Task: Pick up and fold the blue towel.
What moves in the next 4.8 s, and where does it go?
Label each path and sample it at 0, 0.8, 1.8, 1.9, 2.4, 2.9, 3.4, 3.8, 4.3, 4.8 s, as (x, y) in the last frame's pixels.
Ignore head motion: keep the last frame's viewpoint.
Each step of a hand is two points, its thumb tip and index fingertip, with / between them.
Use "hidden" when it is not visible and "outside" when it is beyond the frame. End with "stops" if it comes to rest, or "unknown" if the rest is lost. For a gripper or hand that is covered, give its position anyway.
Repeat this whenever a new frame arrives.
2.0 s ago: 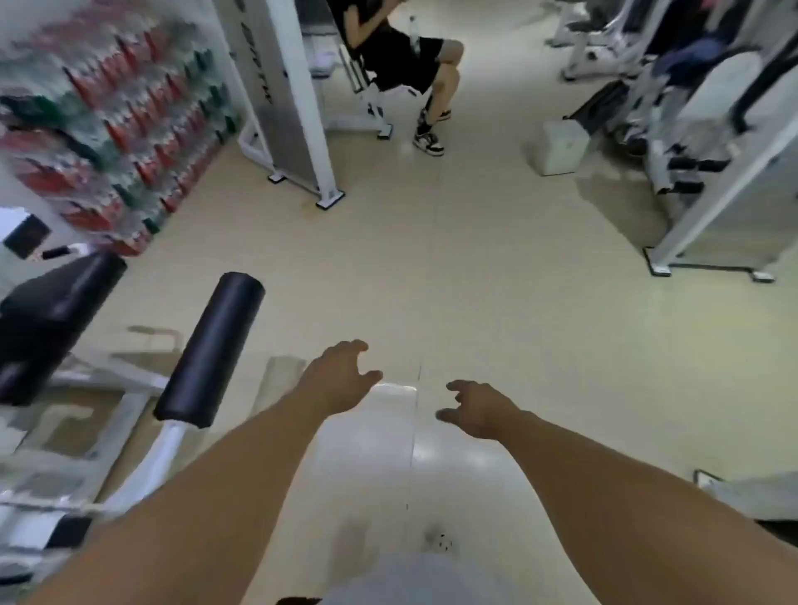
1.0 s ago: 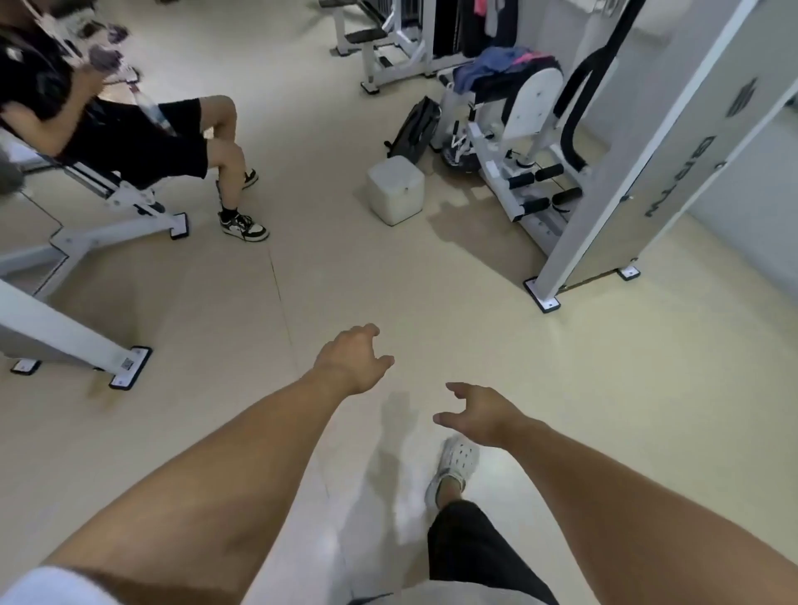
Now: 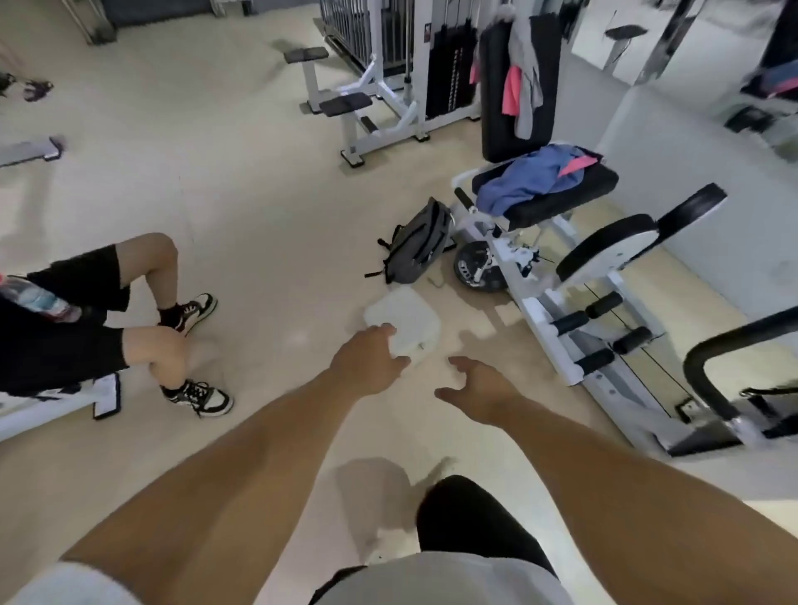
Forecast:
blue towel: (529, 178) (529, 178) (529, 178) (529, 178) (529, 178) (529, 178) (527, 185) (521, 191) (495, 187) (472, 168)
left hand: (405, 358)/(391, 328) (429, 155)/(423, 148) (484, 156)/(480, 158) (489, 162)/(485, 163) (473, 154)/(473, 157) (484, 161)/(487, 160) (517, 182)/(521, 171) (513, 188)/(519, 175) (500, 179)/(502, 158) (460, 144)/(465, 146)
right hand: (436, 391)/(451, 357) (460, 179)/(472, 173) (497, 164)/(503, 176) (500, 163)/(505, 175) (490, 167)/(500, 168) (496, 168)/(501, 169) (532, 172)/(543, 181) (534, 178)/(537, 184) (506, 150)/(511, 153) (493, 178)/(508, 158)

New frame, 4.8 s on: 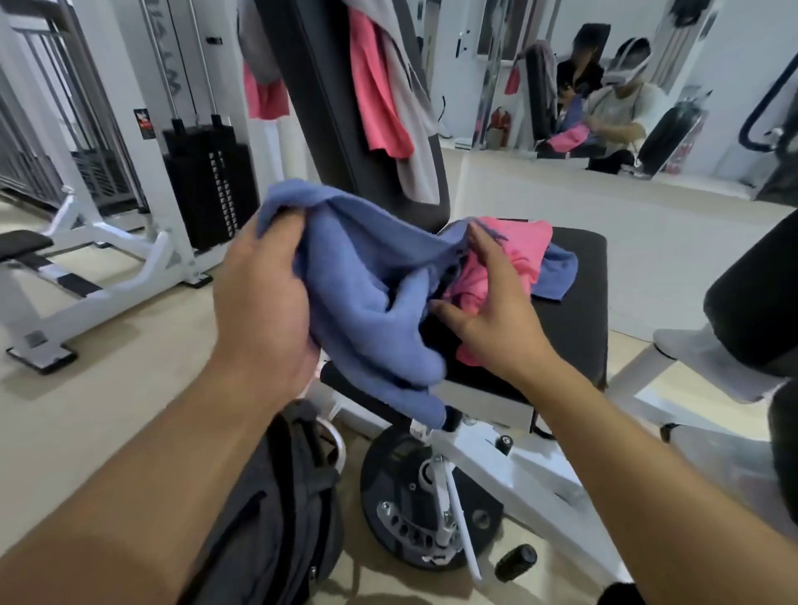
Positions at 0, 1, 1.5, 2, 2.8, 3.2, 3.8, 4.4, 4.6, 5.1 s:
blue towel: (368, 293) (328, 442) (399, 472) (474, 381) (459, 380) (413, 401) (408, 399) (408, 403) (409, 407) (353, 402)
left hand: (305, 210)/(336, 207) (321, 397)/(317, 408) (344, 367)/(351, 342) (343, 323)/(365, 311) (317, 307)/(314, 332) (398, 324)/(401, 316) (375, 301)/(389, 300) (382, 303)/(398, 303) (380, 311)/(395, 309) (272, 293)/(289, 304)
right hand: (438, 303)/(461, 235) (314, 461)/(313, 422) (395, 375)/(374, 330) (530, 321)/(552, 330) (532, 297)/(543, 308) (411, 342)/(403, 286) (401, 306)/(396, 311) (383, 303)/(388, 300) (381, 311)/(385, 304) (341, 369)/(354, 355)

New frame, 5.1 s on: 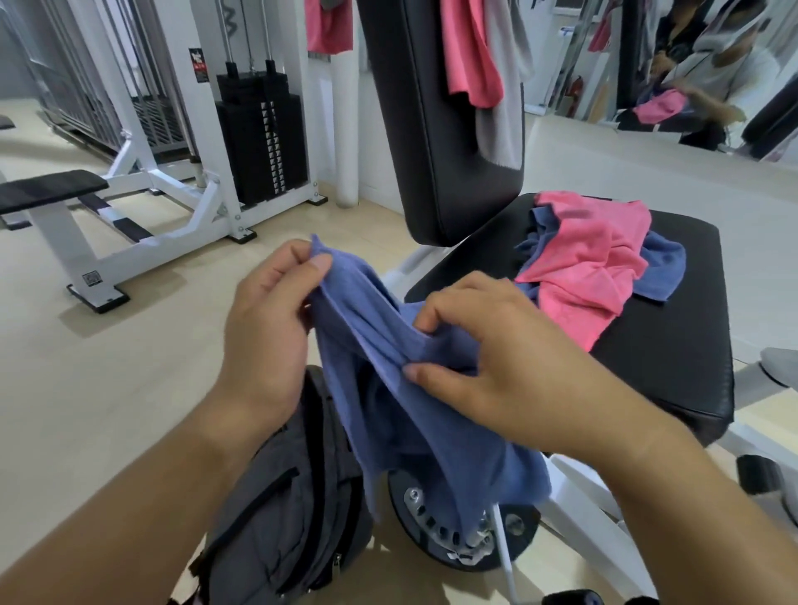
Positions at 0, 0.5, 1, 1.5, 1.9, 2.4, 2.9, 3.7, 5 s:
blue towel: (405, 399) (233, 459) (289, 566) (367, 397) (430, 444) (354, 496) (436, 582) (412, 469) (378, 500)
left hand: (326, 262)/(347, 277) (120, 274)/(143, 291) (219, 299)/(240, 313) (225, 273)/(242, 292) (236, 284)/(250, 309) (378, 373)/(398, 377) (345, 344)/(352, 368) (365, 357)/(388, 356) (376, 368)/(358, 372)
right hand: (403, 366)/(420, 349) (222, 602)/(305, 534) outside (505, 411)/(518, 385) (494, 375)/(499, 349) (389, 410)/(398, 411) outside (394, 378)/(399, 382) (386, 418)/(416, 380)

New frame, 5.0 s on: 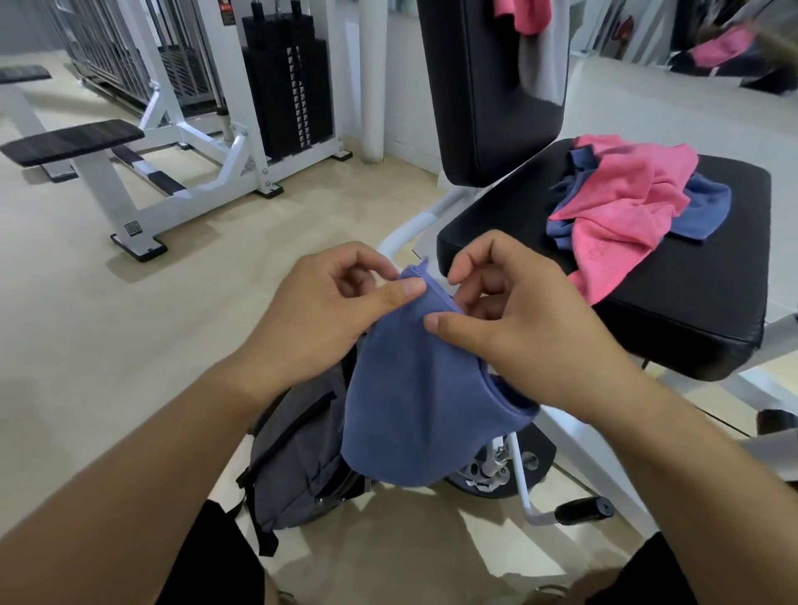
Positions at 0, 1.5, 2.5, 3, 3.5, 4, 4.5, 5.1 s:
blue towel: (418, 393) (387, 366) (439, 390) (428, 400) (422, 384) (423, 409) (415, 388) (422, 414)
left hand: (417, 280)/(399, 289) (295, 188)/(293, 231) (450, 298)/(437, 325) (431, 296)/(429, 329) (435, 296)/(439, 313) (419, 288)/(440, 310) (430, 300)/(430, 312) (429, 309)/(436, 320)
right hand: (427, 323)/(455, 288) (441, 393)/(421, 366) (450, 316)/(481, 271) (445, 317)/(454, 307) (439, 326)/(444, 312) (443, 313)/(454, 308) (440, 324)/(438, 311) (447, 310)/(452, 304)

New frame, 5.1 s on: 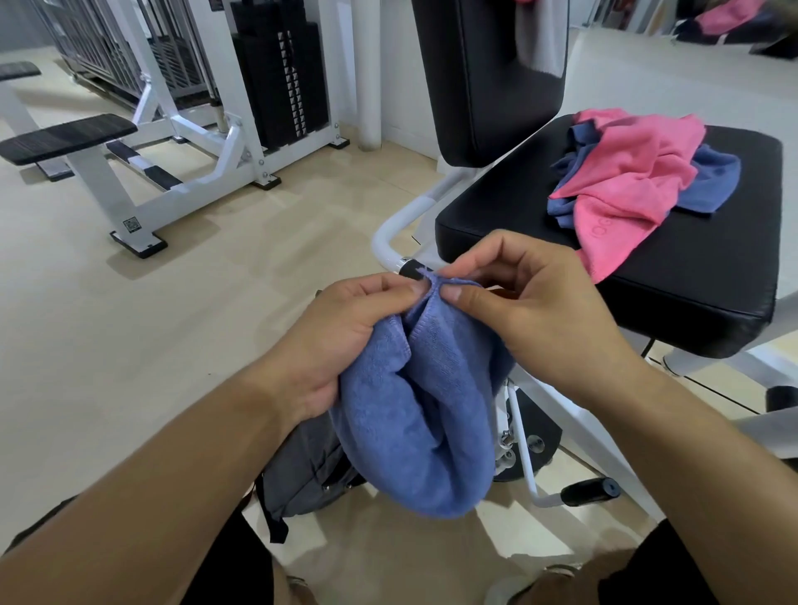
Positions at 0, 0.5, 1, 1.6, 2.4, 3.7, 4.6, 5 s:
blue towel: (421, 399) (413, 395) (417, 392) (413, 416) (404, 385) (414, 385) (417, 368) (423, 300)
left hand: (426, 292)/(434, 304) (424, 298)/(432, 302) (422, 312)/(431, 306) (439, 313)/(451, 330) (429, 307)/(426, 296) (423, 312)/(411, 285) (430, 288)/(406, 287) (292, 206)/(259, 286)
right hand: (445, 293)/(450, 286) (442, 299)/(439, 292) (436, 306)/(435, 297) (438, 302)/(453, 263) (445, 311)/(452, 284) (455, 315)/(455, 316) (454, 290)/(456, 296) (582, 211)/(573, 235)

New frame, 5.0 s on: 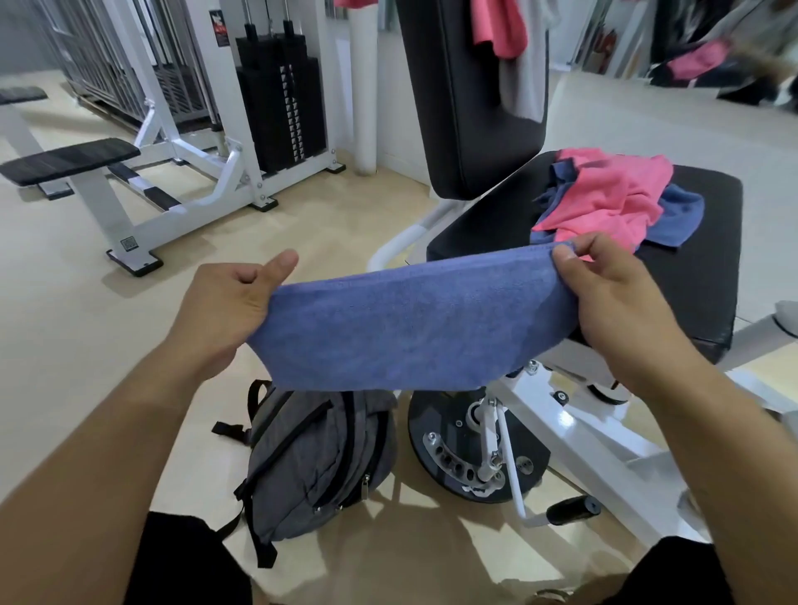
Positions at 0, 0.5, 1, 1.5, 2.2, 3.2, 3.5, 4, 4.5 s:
blue towel: (414, 324) (414, 344) (426, 353) (433, 337) (415, 423) (392, 397) (397, 401) (403, 419) (407, 416)
left hand: (295, 237)/(260, 309) (322, 322)/(269, 330) (319, 294)/(292, 294) (320, 289)/(318, 307) (432, 387)/(414, 372) (392, 348)/(387, 340) (395, 373)/(367, 348) (402, 376)/(377, 358) (407, 344)/(400, 315)
right hand: (558, 245)/(550, 267) (540, 269)/(546, 298) (516, 276)/(532, 304) (530, 261)/(548, 298) (503, 314)/(487, 332) (473, 379)/(485, 377) (480, 346)/(491, 358) (509, 376)/(498, 376) (448, 361)/(455, 371)

